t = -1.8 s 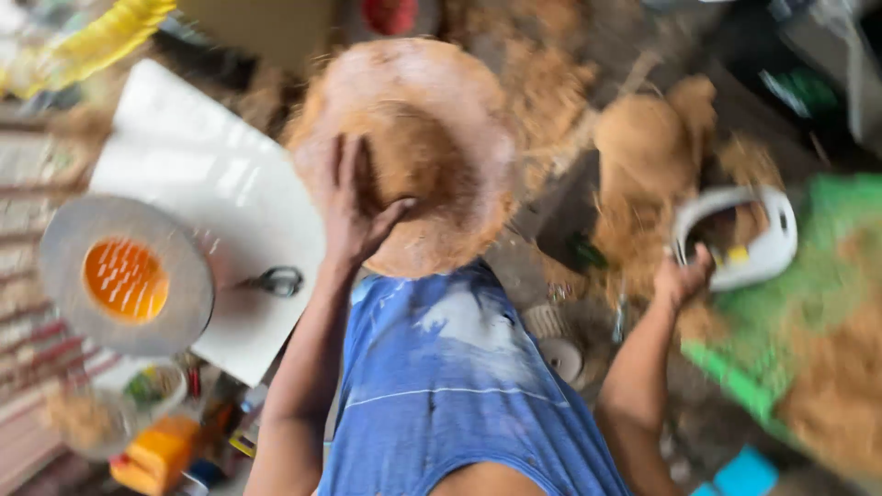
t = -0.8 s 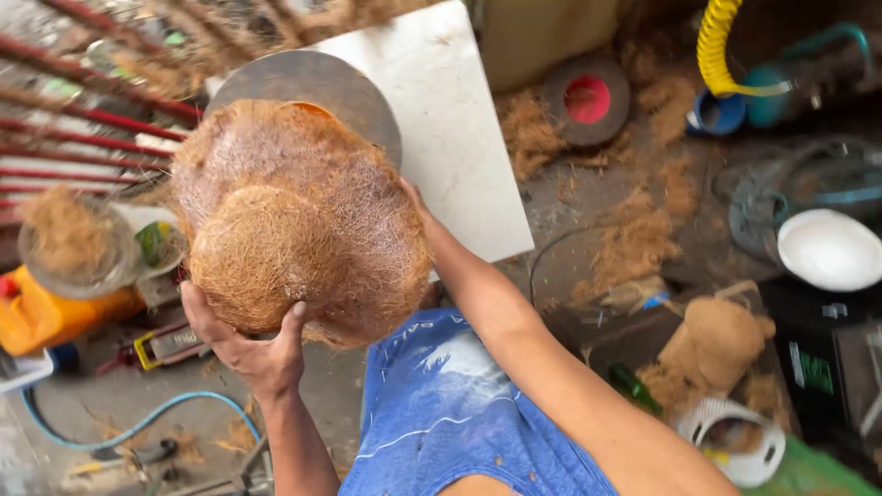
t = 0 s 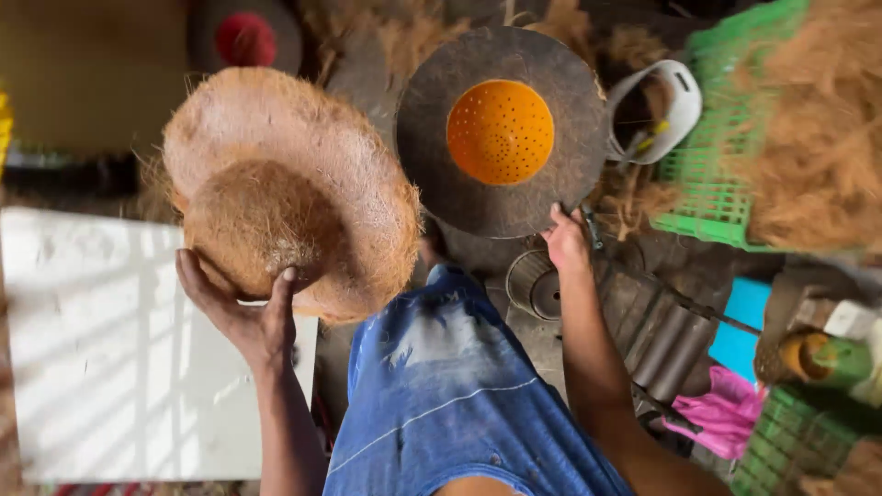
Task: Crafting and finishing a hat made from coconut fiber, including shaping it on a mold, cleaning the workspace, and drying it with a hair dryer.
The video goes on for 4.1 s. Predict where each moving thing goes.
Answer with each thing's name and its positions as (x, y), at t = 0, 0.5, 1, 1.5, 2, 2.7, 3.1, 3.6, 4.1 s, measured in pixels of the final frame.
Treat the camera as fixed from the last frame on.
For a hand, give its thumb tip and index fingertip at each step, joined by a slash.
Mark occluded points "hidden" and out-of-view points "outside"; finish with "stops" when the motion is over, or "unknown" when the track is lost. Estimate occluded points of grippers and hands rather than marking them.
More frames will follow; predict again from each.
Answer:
wide-brimmed coconut fiber hat: (283, 200) (379, 164) (272, 291) (235, 495) (249, 491) (209, 415) (208, 396) stops
gray hat mold with orange perforated bowl: (500, 132) (689, 104) (659, 102) (659, 102) (659, 102) (659, 102) (659, 102) (659, 102) (675, 85)
black-handled scissors: (260, 359) (260, 359) (260, 359) (260, 359) (233, 373) (377, 232) (575, 147) (640, 218) hidden
left hand: (296, 264)/(177, 250) (423, 203)/(339, 155) (296, 320)/(210, 350) outside outside (212, 421)/(139, 460) (387, 278)/(364, 244) (503, 254)/(508, 224) (541, 217)/(546, 187)
right hand: (555, 200)/(561, 198) (657, 174)/(655, 169) (636, 182)/(644, 177) (395, 198)/(380, 187) (281, 374)/(238, 370) (365, 239)/(370, 224) (566, 153)/(585, 144) (650, 202)/(668, 206) (652, 161)/(671, 154)

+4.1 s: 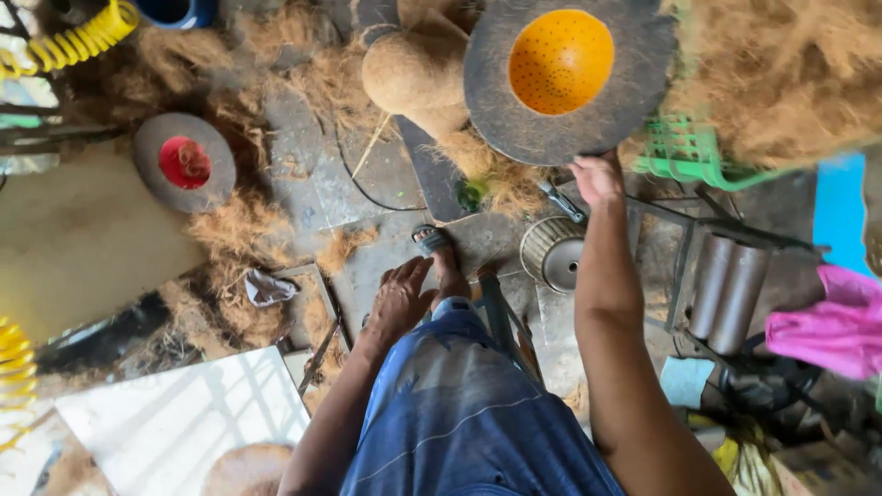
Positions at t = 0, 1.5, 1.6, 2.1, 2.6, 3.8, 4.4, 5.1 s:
gray hat mold with orange perforated bowl: (561, 62) (357, 212) hidden hidden hidden hidden hidden hidden
white-gray cleaning rag: (269, 288) (269, 288) (269, 288) (253, 276) (229, 282) (217, 403) (151, 424) (142, 473)
left hand: (437, 293)/(434, 258) (237, 393)/(207, 407) (240, 384)/(215, 398) (230, 358)/(215, 377) (216, 376)/(206, 387) (263, 411)/(246, 426) (222, 411)/(207, 427) (202, 400)/(196, 426)
right hand: (574, 153)/(596, 135) (283, 295)/(281, 291) (282, 288)/(281, 283) (263, 287)/(256, 286) (220, 296)/(218, 292) (224, 424)/(199, 433) (176, 442)/(154, 450) (162, 490)/outside

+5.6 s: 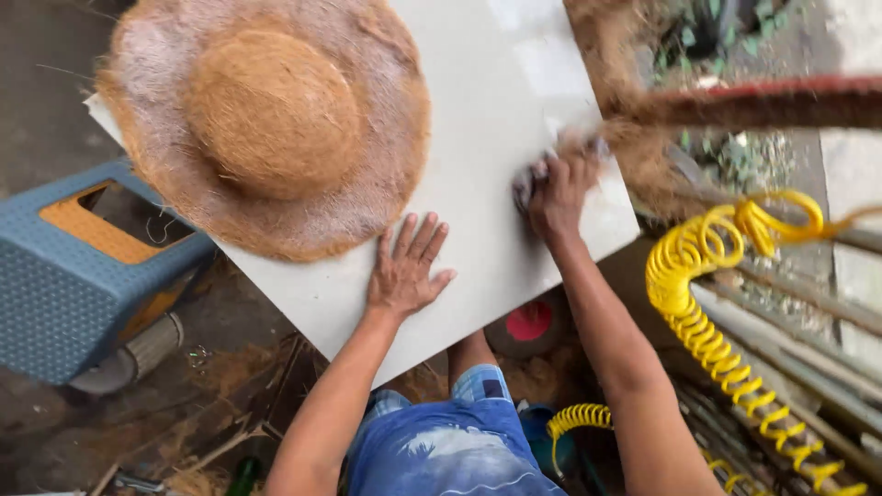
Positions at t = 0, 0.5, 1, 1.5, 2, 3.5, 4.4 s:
white-gray cleaning rag: (554, 172) (554, 263) (555, 344) (577, 425) (510, 457) (495, 337) (499, 56)
left hand: (450, 272)/(444, 225) (442, 266)/(436, 219) (442, 263)/(437, 221) (557, 409)/(566, 386) (476, 439)/(469, 424) (433, 374)/(428, 345) (410, 325)/(392, 294)

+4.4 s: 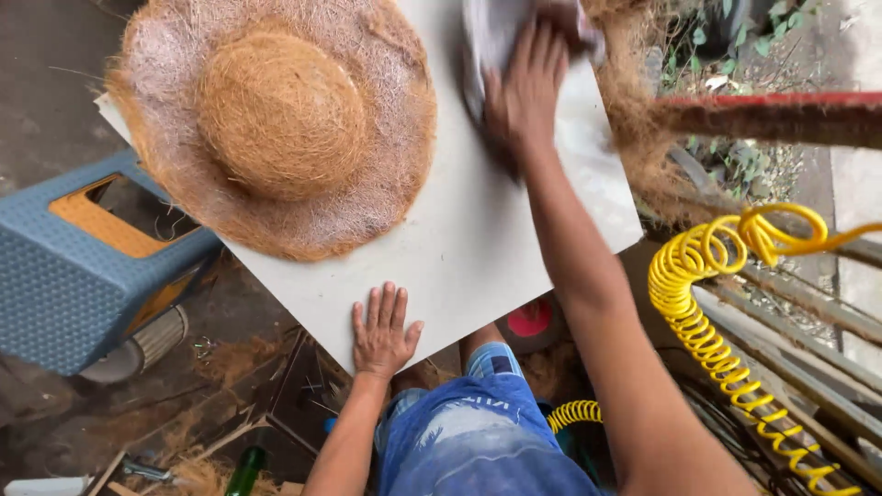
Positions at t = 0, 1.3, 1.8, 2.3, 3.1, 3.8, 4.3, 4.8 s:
wide-brimmed coconut fiber hat: (276, 117) hidden hidden (100, 341) (529, 216) (535, 210) stops
white-gray cleaning rag: (524, 48) (524, 126) (406, 288) (443, 186) (495, 412) (309, 199) (291, 165) hidden
right hand: (493, 70)/(532, 29) (486, 84)/(519, 41) (393, 293)/(366, 271) (442, 178)/(421, 137) (500, 398)/(492, 396) (311, 209)/(284, 160) (266, 145)/(275, 106) unknown

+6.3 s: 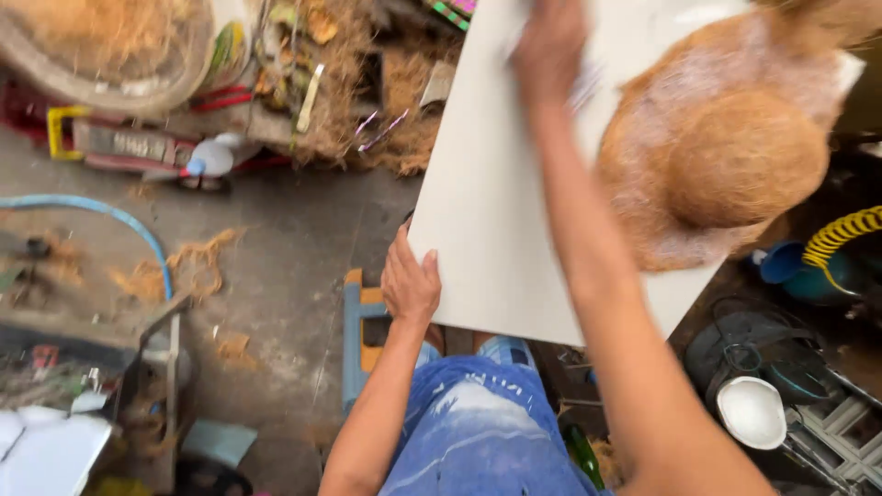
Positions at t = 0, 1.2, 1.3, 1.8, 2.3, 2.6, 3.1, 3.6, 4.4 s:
wide-brimmed coconut fiber hat: (728, 149) (728, 149) (728, 149) (728, 149) (728, 149) (728, 149) (728, 149) (728, 149) (692, 170)
white-gray cleaning rag: (572, 76) (527, 100) (468, 175) (448, 284) (553, 298) (559, 153) (510, 92) (518, 296) (584, 379)
left hand: (431, 249)/(401, 227) (426, 256)/(397, 227) (408, 254)/(385, 220) (495, 194)/(505, 148) (496, 166)/(505, 122) (482, 149)/(481, 106) (454, 149)/(457, 118) (426, 268)/(409, 225) (696, 263)/(739, 189)
right hand: (544, 41)/(538, 43) (526, 59)/(526, 35) (473, 165)/(466, 153) (461, 258)/(461, 240) (551, 293)/(570, 283) (575, 129)/(589, 108) (506, 99)/(502, 59) (518, 287)/(533, 278) (614, 391)/(621, 382)

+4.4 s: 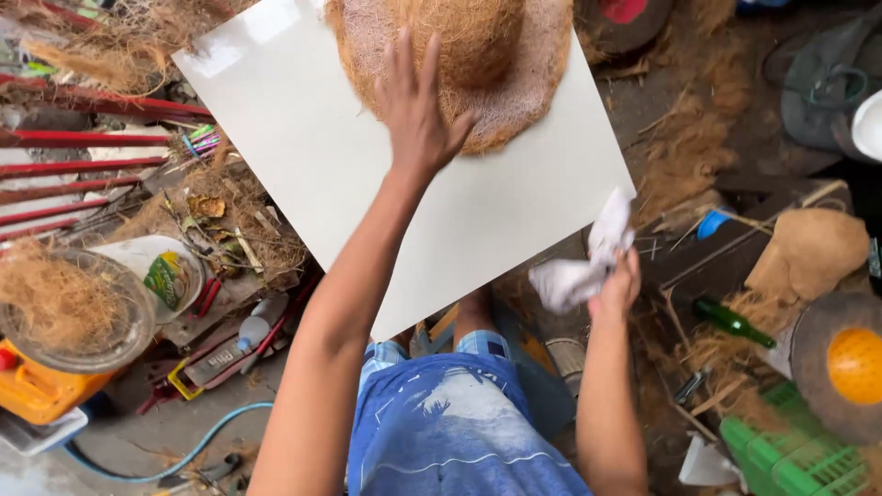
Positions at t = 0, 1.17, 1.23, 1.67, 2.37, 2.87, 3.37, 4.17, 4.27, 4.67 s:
wide-brimmed coconut fiber hat: (452, 48) (206, 352) (217, 345) (226, 339) (256, 291) (254, 206) (369, 177) (396, 134) (395, 129) (406, 141)
white-gray cleaning rag: (586, 262) (304, 172) (308, 156) (405, 53) (584, 68) (646, 192) (610, 344) (618, 239) (622, 216) (625, 165)
left hand: (486, 114)/(435, 44) (214, 421)/(116, 444) (224, 415)/(128, 437) (237, 406)/(142, 425) (262, 370)/(158, 360) (249, 304)/(141, 278) (412, 220)/(362, 129) (383, 236)/(363, 255) (380, 233)/(364, 251) (401, 244)/(393, 245)
right hand: (618, 250)/(621, 237) (284, 184)/(262, 181) (286, 153)/(266, 142) outside/(368, 2) (594, 56)/(598, 58) (661, 194)/(657, 192) (639, 335)/(651, 320) (643, 239)/(646, 209) (644, 215)/(644, 184) (643, 154)/(632, 124)

